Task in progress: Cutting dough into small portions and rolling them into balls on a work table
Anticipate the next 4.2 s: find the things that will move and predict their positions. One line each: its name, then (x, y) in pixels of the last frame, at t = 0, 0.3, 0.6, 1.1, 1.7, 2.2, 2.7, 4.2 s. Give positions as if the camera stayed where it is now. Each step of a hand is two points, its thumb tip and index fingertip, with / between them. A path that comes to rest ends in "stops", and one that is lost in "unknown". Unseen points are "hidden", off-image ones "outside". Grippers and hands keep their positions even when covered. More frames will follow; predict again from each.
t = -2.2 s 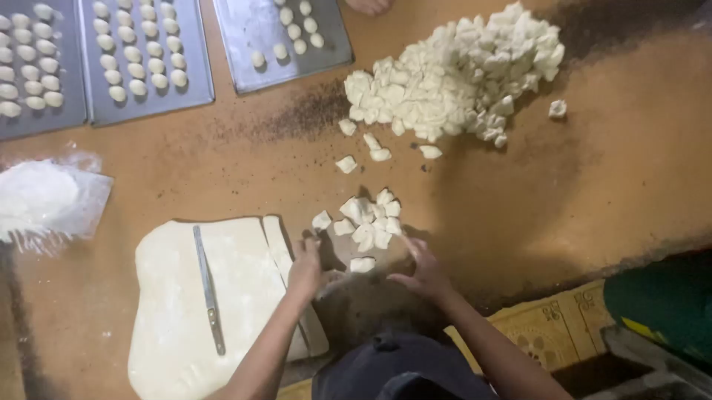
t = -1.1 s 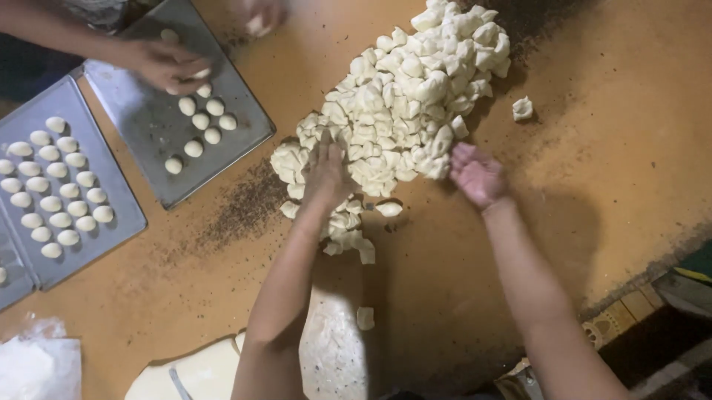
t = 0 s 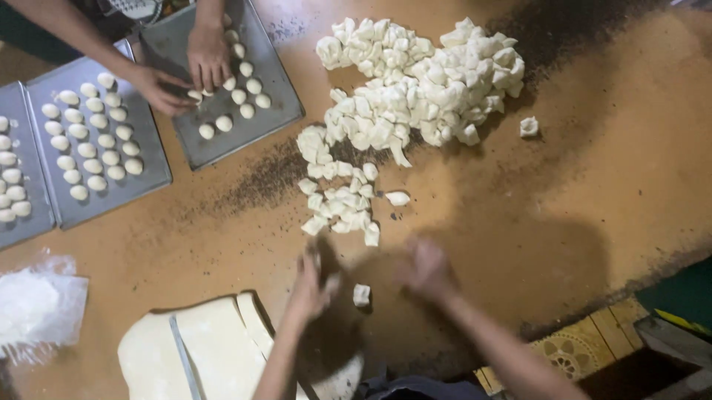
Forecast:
long dough strip: (265, 339) (265, 339) (265, 339) (277, 358) outside outside outside (291, 367)
left hand: (339, 287)/(312, 245) (364, 248)/(336, 221) (332, 268)/(311, 258) outside/(266, 374) outside outside outside/(307, 360) (340, 377)/(344, 335)
right hand: (397, 271)/(409, 251) (356, 232)/(361, 229) (371, 202)/(378, 177) (227, 316)/(236, 304) outside outside/(412, 393) outside (331, 373)/(329, 365)

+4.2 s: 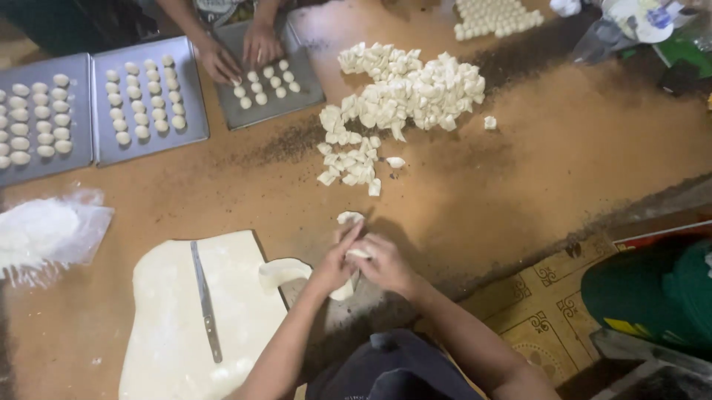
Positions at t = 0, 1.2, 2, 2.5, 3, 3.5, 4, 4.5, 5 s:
long dough strip: (306, 272) (306, 265) (307, 266) (302, 262) (298, 257) (332, 247) (333, 266) (342, 256) (350, 245)
left hand: (354, 261)/(363, 217) (348, 252)/(350, 213) (359, 255)/(361, 257) (340, 241)/(344, 226) (336, 242)/(328, 203) (355, 254)/(341, 222) (366, 262)/(373, 257) (364, 253)/(365, 254) (346, 247)/(351, 230)
right hand: (348, 255)/(347, 249) (346, 247)/(343, 240) (349, 234)/(356, 233) (331, 242)/(329, 234) (327, 244)/(327, 240) (347, 245)/(351, 217) (360, 232)/(371, 226) (343, 236)/(352, 232) (340, 242)/(338, 237)

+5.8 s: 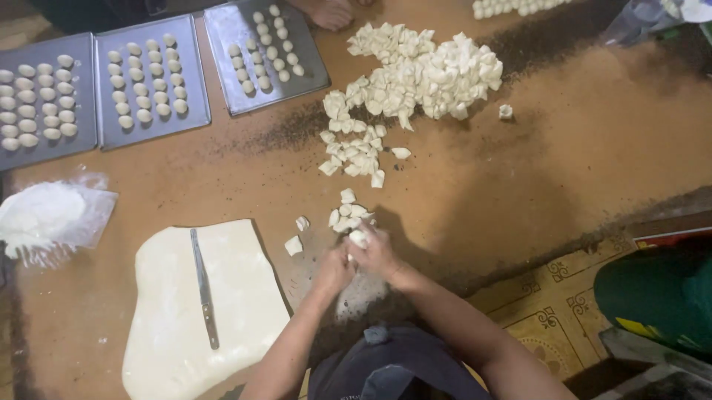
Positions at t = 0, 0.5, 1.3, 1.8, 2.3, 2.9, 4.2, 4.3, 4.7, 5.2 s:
long knife: (204, 289) (204, 289) (204, 289) (204, 289) (204, 289) (204, 289) (204, 289) (204, 289) (204, 289) (215, 277)
long dough strip: (354, 244) (339, 242) (356, 246) (333, 243) (358, 251) (346, 247) (326, 298) (321, 311) (227, 325) outside
left hand: (357, 253)/(358, 258) (340, 247)/(345, 211) (360, 260)/(361, 252) (339, 248)/(347, 214) (361, 260)/(361, 262) (348, 256)/(353, 236) (333, 304)/(333, 300) (334, 314)/(328, 307) (236, 328)/(237, 321) outside
right hand: (345, 243)/(349, 231) (330, 245)/(333, 233) (343, 244)/(352, 243) (335, 249)/(336, 240) (342, 246)/(353, 247) (337, 252)/(338, 242) (349, 270)/(345, 263) (346, 290)/(336, 282) (306, 282)/(307, 276) (227, 308)/(223, 286)

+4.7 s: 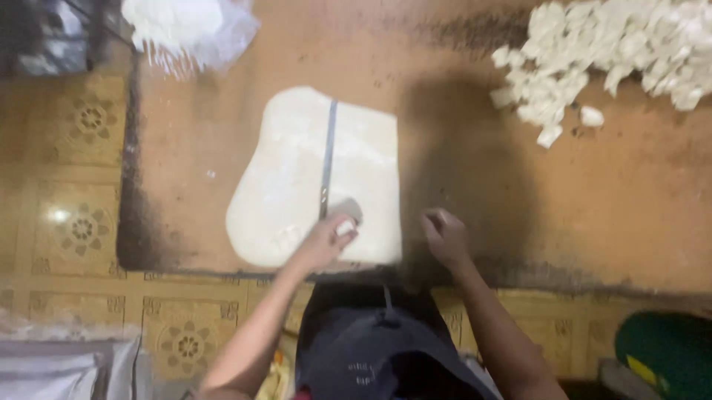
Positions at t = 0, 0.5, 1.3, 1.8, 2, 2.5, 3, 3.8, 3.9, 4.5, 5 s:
long knife: (328, 161) (341, 172) (349, 177) (346, 237) (344, 333) (357, 117) (367, 323) (374, 244) (382, 308) (374, 122) (383, 297)
long dough strip: (346, 228) (246, 268) (238, 243) (235, 237) (232, 245) (234, 239) (230, 243) (233, 236) (233, 237) stops
left hand: (355, 235)/(355, 228) (262, 272)/(256, 268) (245, 256)/(238, 241) (250, 259)/(239, 241) (248, 265)/(236, 245) (250, 257)/(238, 241) (247, 261)/(233, 249) (246, 257)/(236, 241) (247, 258)/(237, 243) (246, 258)/(238, 242) (248, 266)/(239, 248)
right hand: (422, 219)/(423, 213) (342, 210)/(344, 185) (353, 229)/(356, 182) (342, 275)/(348, 236) (354, 383)/(351, 337) (349, 149)/(358, 114) (368, 370)/(370, 325) (373, 279)/(375, 246) (378, 344)/(381, 302) (365, 155)/(377, 122) (379, 330)/(382, 291)

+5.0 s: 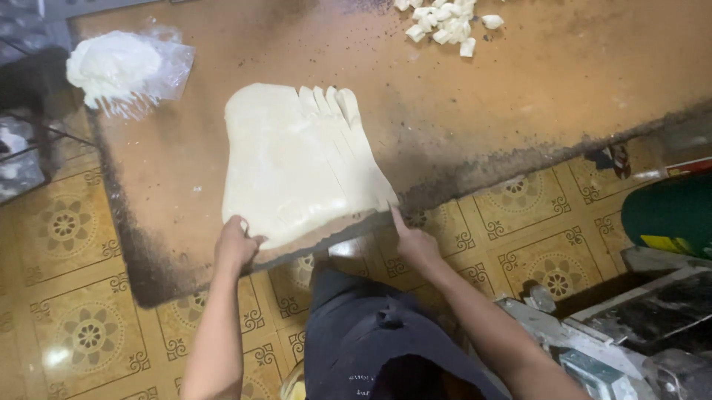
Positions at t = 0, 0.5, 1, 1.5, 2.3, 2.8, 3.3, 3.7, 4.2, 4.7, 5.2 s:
long knife: (395, 213) (403, 231) (261, 119) (267, 122) (282, 123) stops
long dough strip: (244, 226) (312, 273) hidden hidden hidden hidden hidden hidden hidden hidden hidden
long dough strip: (329, 153) (329, 153) (329, 153) (326, 147) (405, 123) (407, 112) (402, 105) (405, 112) (400, 126) (400, 114) (385, 114)
bunch of dough strips: (356, 150) (356, 150) (356, 150) (356, 145) (345, 132) stops
left hand: (266, 242)/(250, 231) (321, 283)/(317, 264) (321, 177)/(305, 148) (311, 157)/(285, 130) (412, 148)/(407, 107) (479, 109)/(483, 93) (493, 58)/(488, 56) (488, 88)/(479, 65) (487, 124)/(466, 148) (486, 111)/(493, 105) (446, 100)/(455, 99)
right hand: (404, 242)/(392, 209) (419, 268)/(413, 238) (288, 140)/(280, 134) (298, 132)/(304, 135) (533, 74)/(548, 69) (489, 42)/(500, 55) (480, 54)/(485, 36) (488, 83)/(493, 54) (491, 87)/(491, 95) (456, 87)/(470, 83) (466, 48)/(475, 58)

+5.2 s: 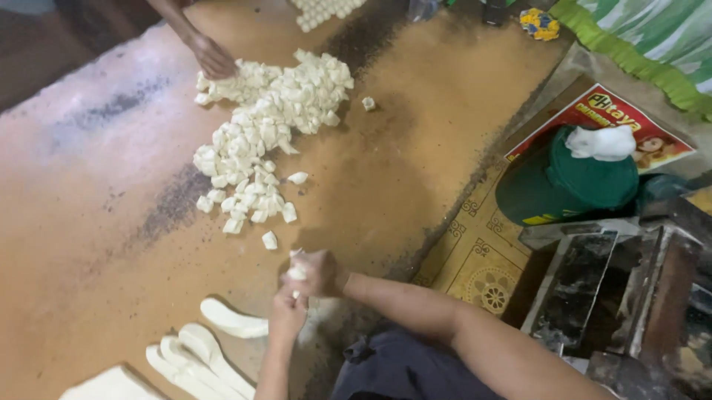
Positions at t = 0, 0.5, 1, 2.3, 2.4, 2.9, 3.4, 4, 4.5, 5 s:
long dough strip: (254, 327) (262, 331) (281, 332) (242, 336) (243, 338) (256, 318) (247, 308) (270, 307) (274, 294) (298, 284)
left hand: (301, 296)/(308, 294) (307, 291)/(292, 267) (325, 314)/(302, 267) (283, 299)/(283, 283) (280, 303)/(283, 276) (292, 298)/(272, 269) (288, 290)/(274, 261) (301, 300)/(304, 296) (293, 292)/(280, 291) (318, 290)/(314, 299)
right hand: (284, 275)/(299, 275) (293, 298)/(289, 290) (318, 321)/(314, 299) (277, 304)/(275, 299) (280, 298)/(271, 297) (283, 306)/(289, 302) (289, 284)/(278, 256) (286, 284)/(274, 257) (306, 308)/(304, 292) (293, 277)/(300, 271)

